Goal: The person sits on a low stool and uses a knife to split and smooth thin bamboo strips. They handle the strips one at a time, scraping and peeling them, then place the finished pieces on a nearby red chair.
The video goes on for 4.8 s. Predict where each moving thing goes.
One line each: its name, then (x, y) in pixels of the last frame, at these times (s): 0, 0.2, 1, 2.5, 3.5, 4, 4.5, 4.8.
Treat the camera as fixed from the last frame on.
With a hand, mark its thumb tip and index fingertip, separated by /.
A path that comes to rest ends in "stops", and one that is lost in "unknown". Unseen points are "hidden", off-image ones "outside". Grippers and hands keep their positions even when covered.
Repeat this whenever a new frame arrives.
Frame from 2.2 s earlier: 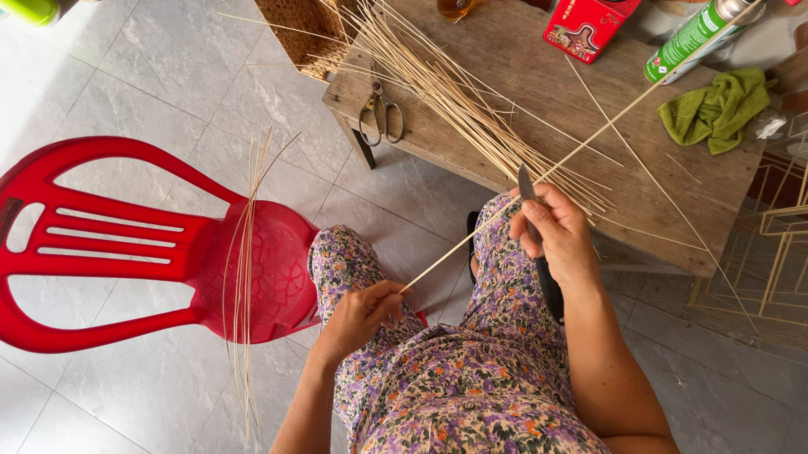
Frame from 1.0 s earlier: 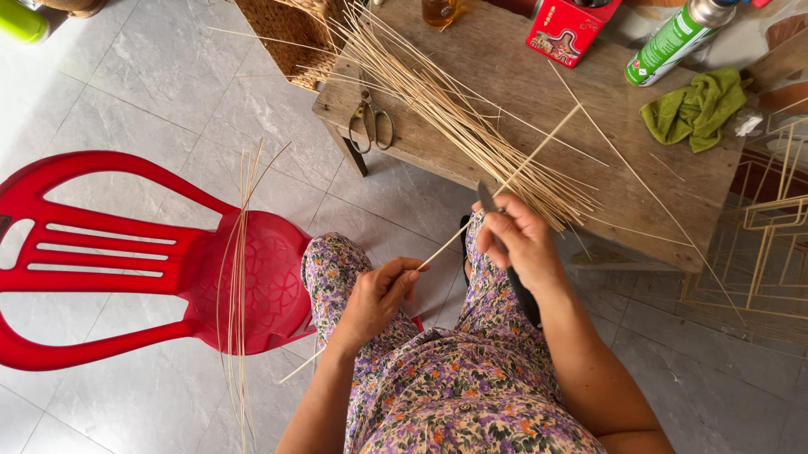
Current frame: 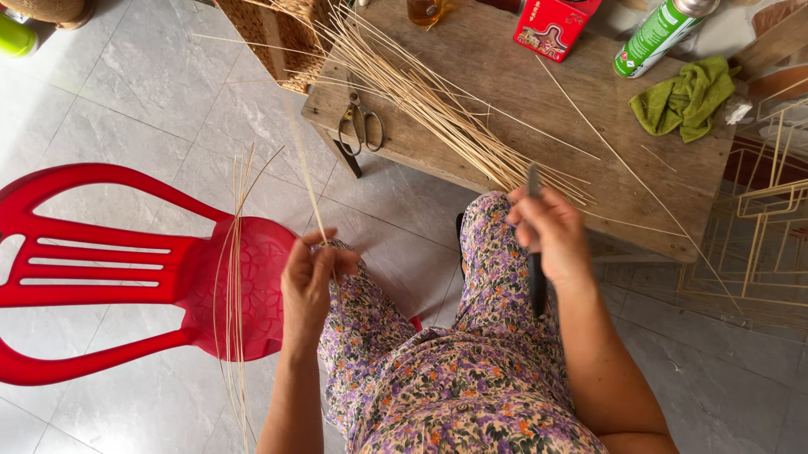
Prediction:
black-handled knife: (535, 240) (480, 278) (510, 244) (553, 144) (497, 290) (478, 315) (489, 295) (474, 316)
thin bamboo strip: (322, 233) (306, 186) (435, 163) (606, 161) stops
thin bamboo strip: hidden hidden hidden hidden (433, 211) (367, 192) (479, 213) (455, 260)
left hand: (330, 247)/(337, 232) (316, 199)/(319, 184) (364, 120)/(364, 101) (386, 216)/(390, 210) (442, 232)/(452, 215) (364, 257)/(379, 242) (377, 348)/(391, 336) (363, 364)/(374, 341)
right hand: (523, 203)/(512, 199) (446, 261)/(438, 250) (477, 223)/(472, 216) (543, 139)/(553, 136) (474, 269)/(471, 262) (469, 290)/(452, 286) (478, 277)/(464, 230) (455, 294)/(435, 273)

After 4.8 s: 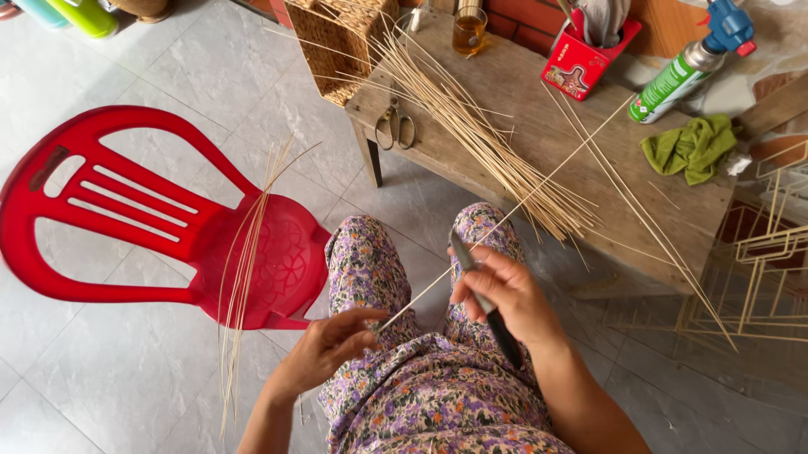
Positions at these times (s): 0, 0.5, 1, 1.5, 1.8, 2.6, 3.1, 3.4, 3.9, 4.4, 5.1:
black-handled knife: (485, 298) (477, 312) (527, 288) (494, 321) (449, 333) (561, 273) (462, 326) (508, 293) (545, 300) (488, 306) (470, 321)
thin bamboo strip: (473, 246) (454, 276) (392, 318) (410, 273) (455, 277) (434, 266) (454, 279) (439, 305) (409, 288) (469, 277) (468, 276)
left hand: (373, 332)/(385, 316) (413, 314)/(422, 310) (357, 341)/(369, 336) (371, 317)/(382, 312) (407, 318)/(415, 318) (397, 315)/(409, 312) (412, 323)/(420, 318) (405, 332)/(415, 327) (386, 319)/(395, 312) (416, 311)/(421, 307) (428, 304)/(430, 298)
right hand: (470, 274)/(453, 255) (466, 292)/(453, 273) (525, 262)/(511, 241) (485, 302)/(469, 264) (435, 323)/(419, 288) (567, 253)/(587, 223) (448, 310)/(434, 285) (503, 270)/(491, 254) (539, 271)/(531, 236) (478, 287)/(463, 276) (463, 307)/(451, 275)

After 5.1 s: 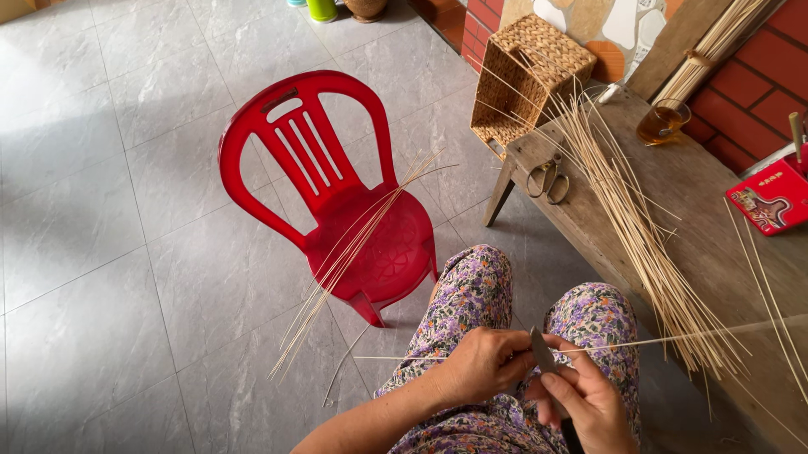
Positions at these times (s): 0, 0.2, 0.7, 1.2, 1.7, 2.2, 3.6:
black-handled knife: (558, 393) (577, 387) (576, 394) (579, 391) (568, 392) (567, 387) (632, 369)
right hand: (557, 377)/(552, 340) (575, 368)/(561, 349) (579, 373)/(569, 347) (578, 364)/(569, 345) (564, 373)/(556, 351) (570, 370)/(565, 343) (620, 366)/(618, 335)

